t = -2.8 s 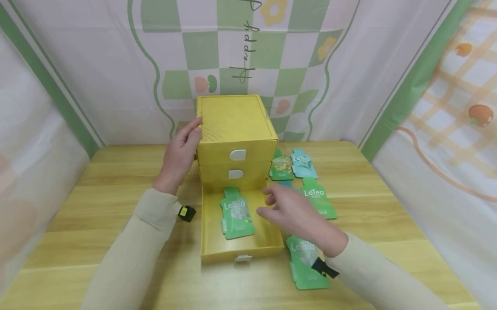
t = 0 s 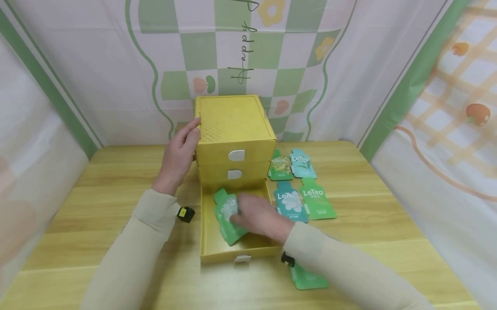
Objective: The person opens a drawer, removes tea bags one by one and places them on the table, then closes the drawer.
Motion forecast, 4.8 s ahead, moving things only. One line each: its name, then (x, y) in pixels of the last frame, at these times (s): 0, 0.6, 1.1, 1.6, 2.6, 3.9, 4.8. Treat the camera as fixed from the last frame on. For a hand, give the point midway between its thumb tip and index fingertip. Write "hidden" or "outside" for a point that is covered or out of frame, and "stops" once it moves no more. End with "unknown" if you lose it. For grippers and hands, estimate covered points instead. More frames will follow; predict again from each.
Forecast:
light green tea bag: (231, 217) (234, 212) (246, 209) (265, 211) (318, 226) (339, 249) (338, 250)
right hand: (244, 215) (247, 203) (259, 199) (279, 202) (334, 218) (355, 241) (356, 243)

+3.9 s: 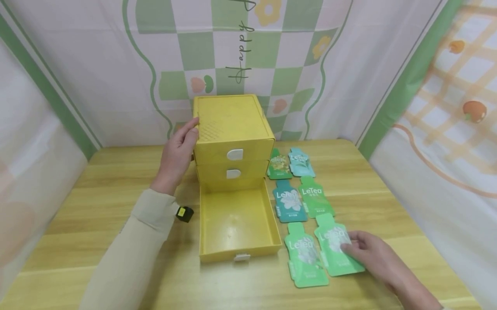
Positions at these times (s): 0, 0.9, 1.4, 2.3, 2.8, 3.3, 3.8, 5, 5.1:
right hand: (354, 239) (355, 241) (355, 241) (353, 240) (353, 239) (352, 239) (345, 227) (248, 256) (251, 259)

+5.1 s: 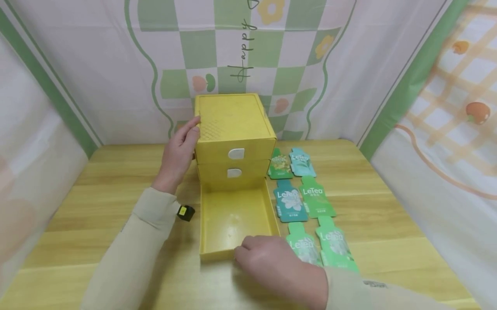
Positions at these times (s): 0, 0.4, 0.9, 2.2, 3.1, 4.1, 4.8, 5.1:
yellow drawer with white handle: (239, 221) (239, 221) (239, 219) (238, 212) (236, 206) (236, 201) (235, 198) (235, 196)
right hand: (251, 258) (252, 263) (250, 264) (253, 245) (249, 231) (249, 221) (248, 215) (247, 211)

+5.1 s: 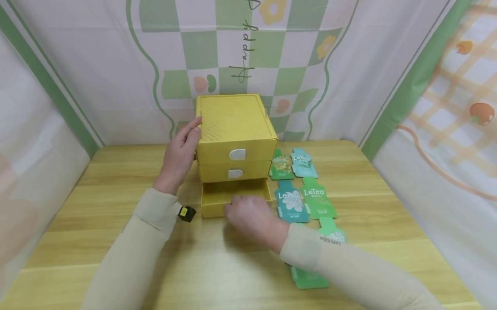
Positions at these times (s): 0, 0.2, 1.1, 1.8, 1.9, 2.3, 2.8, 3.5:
yellow drawer with white handle: (236, 197) (236, 196) (234, 192) (234, 190) stops
right hand: (248, 212) (249, 209) (248, 198) (247, 194) stops

